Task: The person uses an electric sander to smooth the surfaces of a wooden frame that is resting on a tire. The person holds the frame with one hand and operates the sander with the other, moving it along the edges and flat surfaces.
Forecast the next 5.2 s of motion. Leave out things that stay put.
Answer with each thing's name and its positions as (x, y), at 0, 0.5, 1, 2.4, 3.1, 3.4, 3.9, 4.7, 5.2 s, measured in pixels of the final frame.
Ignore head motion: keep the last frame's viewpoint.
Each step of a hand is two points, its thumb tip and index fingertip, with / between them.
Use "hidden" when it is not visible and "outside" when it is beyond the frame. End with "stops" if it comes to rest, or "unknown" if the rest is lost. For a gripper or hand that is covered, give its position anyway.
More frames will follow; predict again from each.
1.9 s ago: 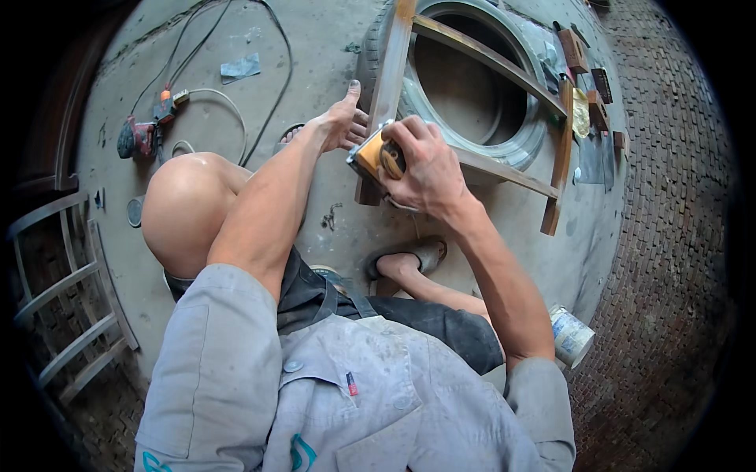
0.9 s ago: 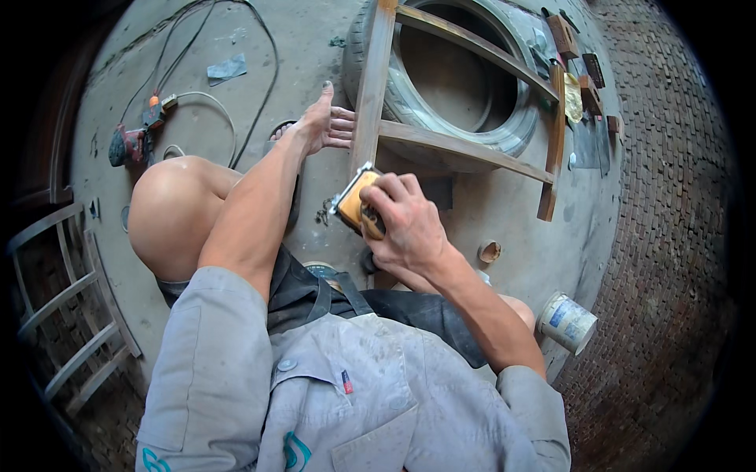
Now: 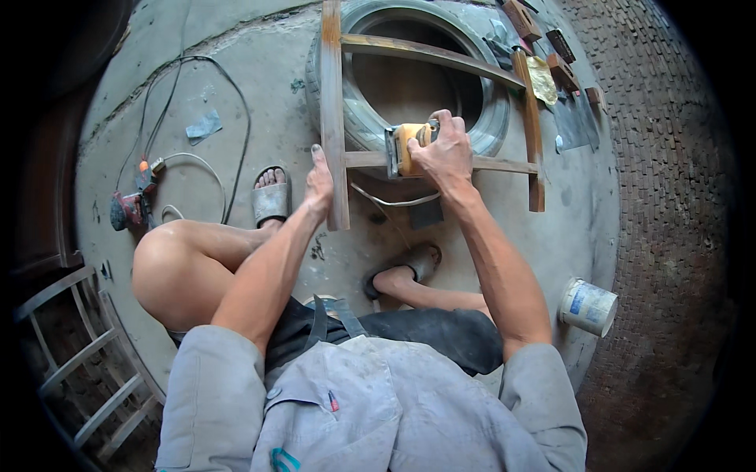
yellow electric sander: (412, 149) (374, 159) (342, 150) (327, 27) (300, 122) (328, 216) (316, 43) (353, 17) (344, 15)
left hand: (315, 146)/(341, 170) (318, 163)/(342, 183) (271, 50)/(267, 59) (352, 151)/(353, 157) (272, 142)/(283, 146) (286, 142)/(295, 147) (311, 134)/(317, 140) (330, 97)/(317, 81) (328, 98)/(317, 83)
right hand: (411, 139)/(432, 119) (373, 152)/(392, 125) (343, 144)/(353, 113) (320, 13)/outside (308, 155)/(282, 139) (321, 253)/(302, 244) (318, 32)/(318, 13) (362, 1)/outside outside

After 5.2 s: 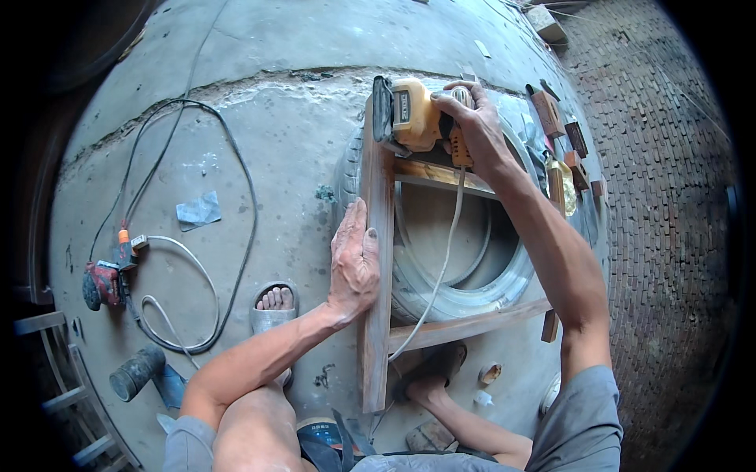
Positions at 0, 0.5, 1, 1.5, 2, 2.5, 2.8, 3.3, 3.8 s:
yellow electric sander: (416, 116) (439, 208) (426, 271) (419, 304) (460, 326) (482, 317) (541, 303) (551, 317) (538, 325)
left hand: (374, 235)/(360, 203) (373, 233)/(366, 203) (373, 229)/(364, 200) (372, 228)/(363, 199) (370, 223)/(361, 194) (386, 202)/(398, 162) (373, 195)/(392, 156) (368, 189)/(387, 152) (357, 189)/(384, 153)
right hand: (437, 99)/(446, 91) (463, 200)/(471, 182) (451, 261)/(462, 244) (440, 295)/(454, 270) (467, 307)/(478, 280) (474, 302)/(488, 279) (543, 283)/(552, 273) (558, 322)/(565, 321) (540, 334)/(551, 332)

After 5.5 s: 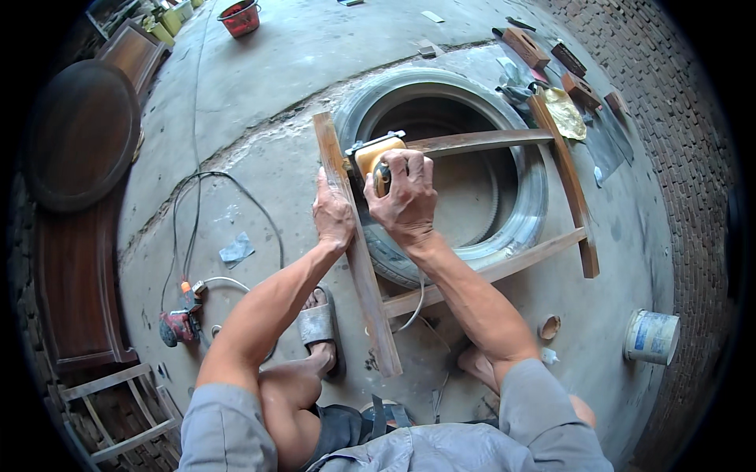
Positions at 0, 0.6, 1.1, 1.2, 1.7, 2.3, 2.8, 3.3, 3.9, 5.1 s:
yellow electric sander: (380, 162) (480, 144) (539, 138) (545, 138) (544, 122) (427, 121) (389, 128) (375, 117) (339, 125) (324, 111)
left hand: (335, 187)/(322, 167) (350, 194)/(314, 168) (342, 197)/(312, 168) (342, 196)/(312, 167) (345, 197)/(314, 169) (351, 195)/(317, 169) (361, 194)/(322, 171) (362, 193)/(323, 170) (363, 192)/(326, 168) (382, 236)/(340, 214)
right hand: (377, 176)/(389, 158) (483, 148)/(498, 138) (549, 134)/(561, 130) (553, 133)/(565, 129) (538, 104)/(550, 98) (412, 103)/(423, 95) (373, 113)/(385, 105) (367, 94)/(382, 82) (327, 100)/(347, 79) (308, 93)/(319, 76)

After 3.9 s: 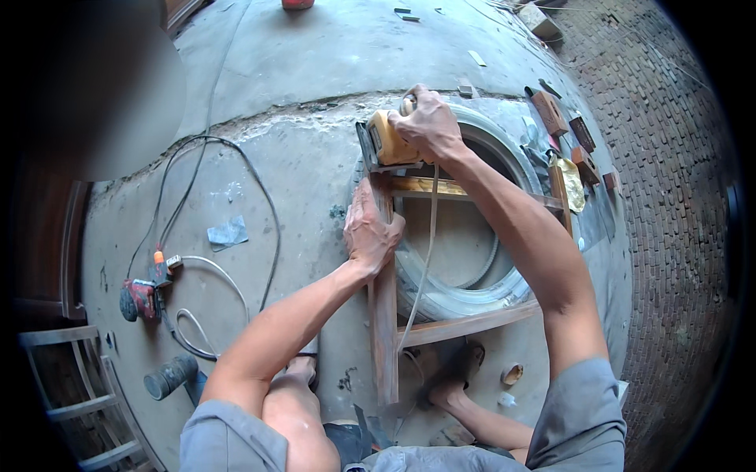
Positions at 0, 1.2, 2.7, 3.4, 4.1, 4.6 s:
yellow electric sander: (391, 139) (380, 119) (381, 149) (377, 156) (377, 173) (381, 114)
left hand: (393, 213)/(361, 178) (402, 263)/(363, 229) stops
right hand: (392, 111)/(413, 96) (373, 95)/(386, 83) (378, 129)/(390, 107) (375, 140)/(383, 121) (380, 155)/(388, 133) (372, 92)/(383, 79)

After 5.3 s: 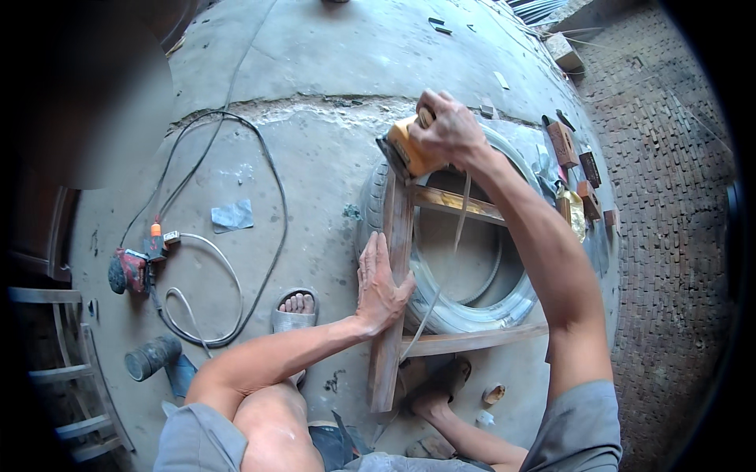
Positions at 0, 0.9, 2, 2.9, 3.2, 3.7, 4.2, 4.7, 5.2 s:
yellow electric sander: (410, 146) (405, 175) (412, 181) (398, 263) (399, 231) (397, 206) (402, 260) (404, 275) (403, 216)
left hand: (414, 275)/(379, 234) (404, 268)/(376, 241) (399, 272)/(370, 246) (341, 260)/(329, 243) (327, 297)/(324, 269) (320, 302)/(324, 275) stops
right hand: (416, 127)/(424, 112) (413, 167)/(419, 147) (418, 169)/(426, 152) (407, 275)/(411, 256) (408, 233)/(414, 216) (405, 196)/(416, 175) (410, 256)/(423, 234) (415, 276)/(422, 256) (409, 204)/(420, 183)

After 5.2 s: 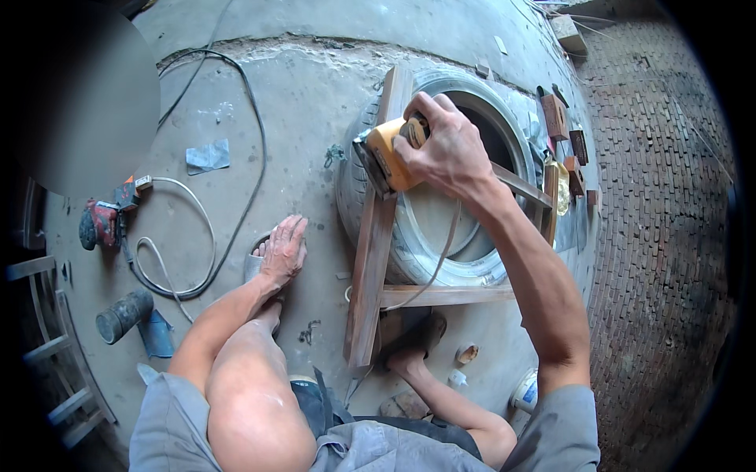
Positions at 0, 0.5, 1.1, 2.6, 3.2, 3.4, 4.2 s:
yellow electric sander: (392, 155) (379, 250) (451, 129) (431, 138) (435, 142) (424, 135) (440, 144)
right hand: (400, 143)/(413, 122) (389, 291)/(381, 259) (459, 121)/(476, 113) (442, 137)/(446, 116) (445, 137)/(451, 119) (436, 130)/(444, 113) (450, 137)/(459, 121)

